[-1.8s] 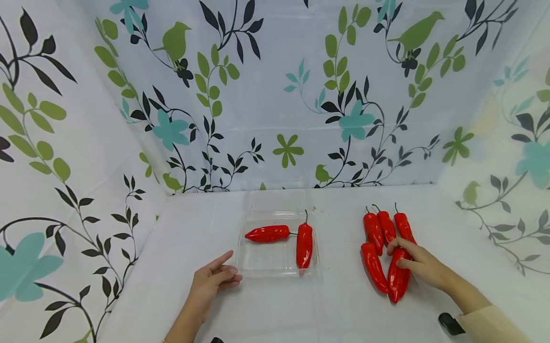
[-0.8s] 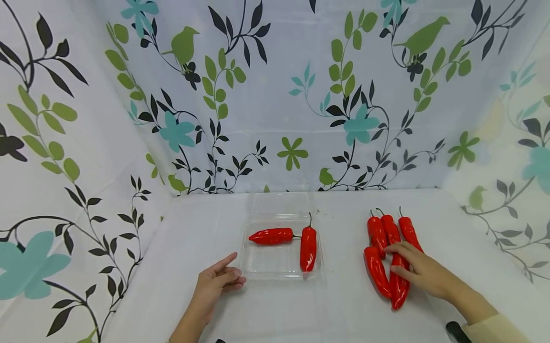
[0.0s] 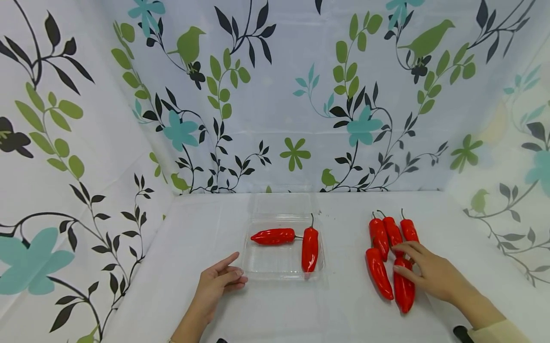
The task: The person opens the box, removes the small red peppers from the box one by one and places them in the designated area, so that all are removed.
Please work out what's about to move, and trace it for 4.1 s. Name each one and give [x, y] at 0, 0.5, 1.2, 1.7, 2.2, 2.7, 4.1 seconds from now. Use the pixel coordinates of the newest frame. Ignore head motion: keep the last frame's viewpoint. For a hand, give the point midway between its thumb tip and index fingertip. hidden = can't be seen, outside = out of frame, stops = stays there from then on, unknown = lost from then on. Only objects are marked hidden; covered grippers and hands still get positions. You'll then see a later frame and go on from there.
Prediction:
right hand: [387, 260] [381, 251] [334, 224] [310, 202] [299, 205] [289, 224] [280, 227]

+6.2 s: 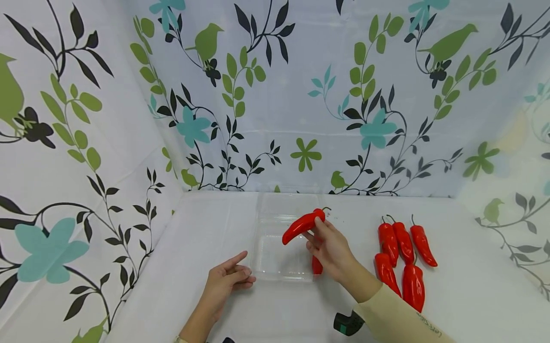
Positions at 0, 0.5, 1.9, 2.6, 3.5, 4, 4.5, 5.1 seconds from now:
red pepper: [302, 224] [333, 223] [413, 244] [431, 272] [430, 291] [429, 294] [438, 299] [438, 299]
right hand: [310, 217] [339, 213] [417, 227] [430, 249] [422, 269] [423, 275] [427, 270] [385, 247]

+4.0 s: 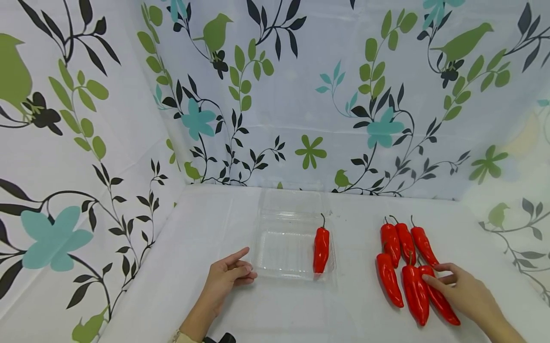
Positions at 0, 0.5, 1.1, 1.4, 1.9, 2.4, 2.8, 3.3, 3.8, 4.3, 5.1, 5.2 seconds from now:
red pepper: [438, 296] [451, 301] stops
red pepper: [321, 250] [321, 250] [321, 250] [321, 250] [321, 250] [324, 254] [317, 253] [304, 255] [294, 262] [293, 260] [301, 245] [303, 242]
right hand: [425, 277] [430, 271] [389, 247] [360, 241] [325, 237] [313, 231] [303, 237] [293, 241] [284, 249] [280, 250] [291, 230] [294, 228]

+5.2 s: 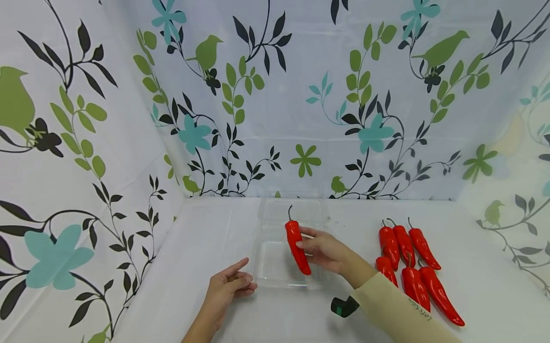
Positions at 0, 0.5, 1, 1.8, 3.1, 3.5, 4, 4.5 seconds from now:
red pepper: [297, 247] [314, 231] [336, 219] [361, 225] [364, 235] [364, 239] [367, 243] [367, 243]
right hand: [291, 234] [311, 219] [335, 205] [360, 213] [363, 227] [363, 232] [364, 236] [364, 236]

